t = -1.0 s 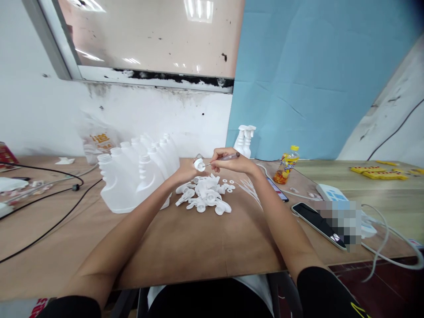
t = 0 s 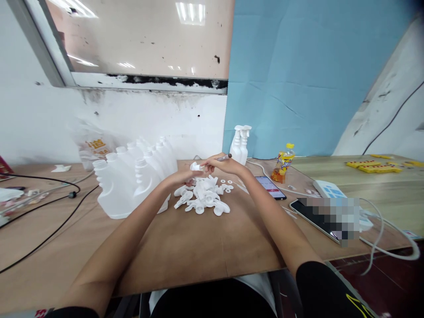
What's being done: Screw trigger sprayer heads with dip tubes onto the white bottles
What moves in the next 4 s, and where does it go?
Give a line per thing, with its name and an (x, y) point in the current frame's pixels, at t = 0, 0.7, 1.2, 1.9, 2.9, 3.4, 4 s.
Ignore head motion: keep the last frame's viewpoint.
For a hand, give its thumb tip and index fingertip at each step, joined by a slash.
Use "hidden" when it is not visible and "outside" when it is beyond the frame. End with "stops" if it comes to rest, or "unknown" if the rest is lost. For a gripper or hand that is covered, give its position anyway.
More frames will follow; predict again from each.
slim metal pick tool: (224, 157) (227, 171) (239, 156) (243, 138) (227, 140) (217, 141) (221, 141)
white trigger sprayer head: (195, 167) (199, 180) (199, 180) hidden hidden hidden hidden
white plastic bottle: (235, 148) (235, 148) (235, 148) (231, 153) (204, 189) (204, 194) (202, 192)
white trigger sprayer head: (238, 129) (238, 129) (238, 129) (236, 129) (199, 132) (204, 138) (203, 136)
left hand: (206, 174)/(202, 174) (200, 182)/(197, 179) (200, 182)/(198, 179) (202, 176)/(199, 172) (213, 168)/(211, 153) (220, 166)/(216, 163) (215, 164)/(211, 163)
right hand: (206, 161)/(202, 168) (216, 183)/(223, 185) (227, 154)/(227, 161) (250, 134)/(246, 135) (229, 123)/(212, 137) (205, 145)/(211, 150) (211, 147)/(207, 147)

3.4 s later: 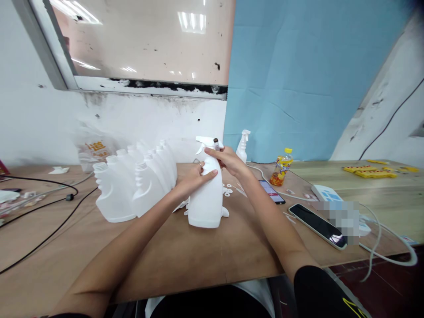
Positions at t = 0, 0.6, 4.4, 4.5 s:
white plastic bottle: (206, 198) (203, 196) (136, 217) (136, 217)
white trigger sprayer head: (206, 143) (204, 141) (230, 163) (231, 164)
right hand: (206, 149)/(211, 154) (211, 151)/(207, 150) (231, 163)/(233, 166) (231, 164)/(234, 167)

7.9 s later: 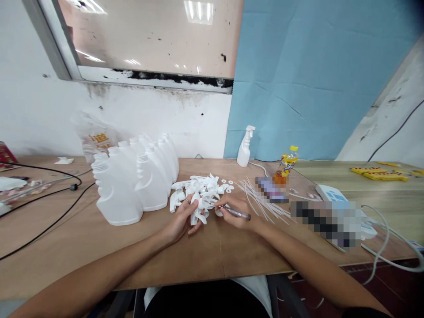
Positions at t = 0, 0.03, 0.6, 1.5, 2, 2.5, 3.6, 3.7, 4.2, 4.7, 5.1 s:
slim metal pick tool: (236, 213) (236, 214) (239, 207) (229, 215) (238, 191) hidden (256, 136) (254, 135) (237, 164) (229, 183) (229, 184)
white trigger sprayer head: (197, 210) (197, 210) (201, 218) (199, 205) (194, 195) hidden hidden hidden hidden hidden hidden
white plastic bottle: (243, 155) (243, 155) (243, 155) (243, 155) (243, 155) (242, 151) (244, 156) (240, 158) hidden (201, 257) (198, 259)
white trigger sprayer head: (250, 130) (250, 130) (250, 130) (250, 130) (250, 130) (250, 129) (244, 125) (237, 121) (185, 159) (211, 180) (207, 180)
left hand: (199, 200)/(201, 203) (200, 201)/(201, 202) (204, 206)/(206, 211) (200, 201)/(203, 194) (199, 199)/(195, 187) (198, 197)/(196, 187) (196, 194)/(196, 188) (195, 190)/(196, 181) (205, 203)/(214, 203) (214, 219)/(221, 216) (209, 217)/(220, 211)
right hand: (222, 210)/(217, 208) (222, 211)/(217, 209) (226, 209)/(224, 213) (218, 212)/(206, 198) (231, 188)/(224, 185) (251, 152)/(246, 153) (262, 131)/(256, 128) (261, 128)/(253, 125) (223, 165)/(219, 172) (210, 191)/(212, 197) (213, 193)/(209, 198)

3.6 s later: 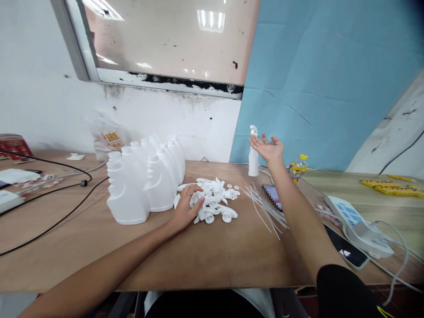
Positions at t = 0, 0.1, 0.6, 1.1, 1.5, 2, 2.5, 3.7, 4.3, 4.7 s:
slim metal pick tool: (265, 142) (265, 141) (248, 170) (238, 189) (238, 190) (238, 191) (255, 175) hidden hidden (255, 186)
white plastic bottle: (253, 162) (251, 164) (216, 254) (212, 263) (210, 264) (210, 261) (194, 258) (160, 194) (159, 197) (159, 197)
white trigger sprayer head: (254, 131) (248, 126) hidden (236, 186) (236, 186) (237, 187) (262, 157) hidden (263, 172) (251, 177)
thin translucent dip tube: hidden hidden hidden hidden hidden hidden (235, 178) hidden (266, 203) (260, 212)
left hand: (203, 197)/(204, 192) (203, 194)/(204, 185) (217, 208)/(225, 208) (223, 224)/(229, 222) (219, 222)/(228, 217) (220, 220)/(228, 217) (203, 213)/(215, 212) (148, 185)/(142, 167) (157, 198)/(152, 184) (215, 229)/(216, 218)
right hand: (272, 137)/(266, 134) (272, 135)/(264, 131) (233, 170)/(230, 177) (219, 196)/(220, 201) (223, 197)/(218, 202) (223, 196)/(221, 199) (251, 166)/(248, 165) unknown

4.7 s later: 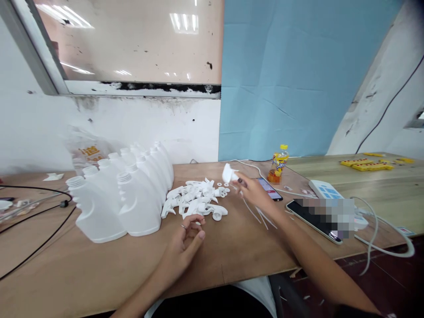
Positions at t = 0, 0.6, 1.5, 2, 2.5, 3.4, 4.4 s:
slim metal pick tool: (241, 182) (246, 232) (240, 238) (235, 246) (234, 244) (238, 256) (232, 259)
white trigger sprayer head: (229, 174) (193, 232) (191, 230) (193, 234) (193, 234) (196, 234) (195, 238)
left hand: (202, 231)/(204, 219) (192, 224)/(197, 229) (199, 231)/(196, 225) (194, 227)/(196, 226) (194, 227)/(195, 226) (201, 231)/(199, 232) (197, 228)/(200, 235)
right hand: (238, 185)/(231, 174) (232, 227)/(219, 228) (217, 230)/(211, 236) (214, 238)/(205, 237) (214, 239)/(206, 237) (214, 236)/(218, 249) (208, 245)/(196, 236)

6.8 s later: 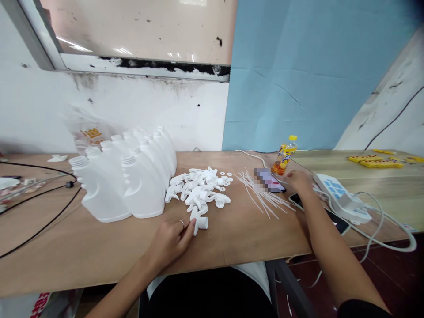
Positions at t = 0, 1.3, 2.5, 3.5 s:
white trigger sprayer head: (198, 221) (196, 222) (210, 224) (207, 223)
left hand: (193, 222)/(182, 241) (174, 222)/(174, 234) (204, 231)/(208, 215) (203, 231)/(209, 220)
right hand: (283, 175)/(286, 180) (238, 204)/(242, 213) (222, 201)/(217, 196) (210, 231)/(208, 228)

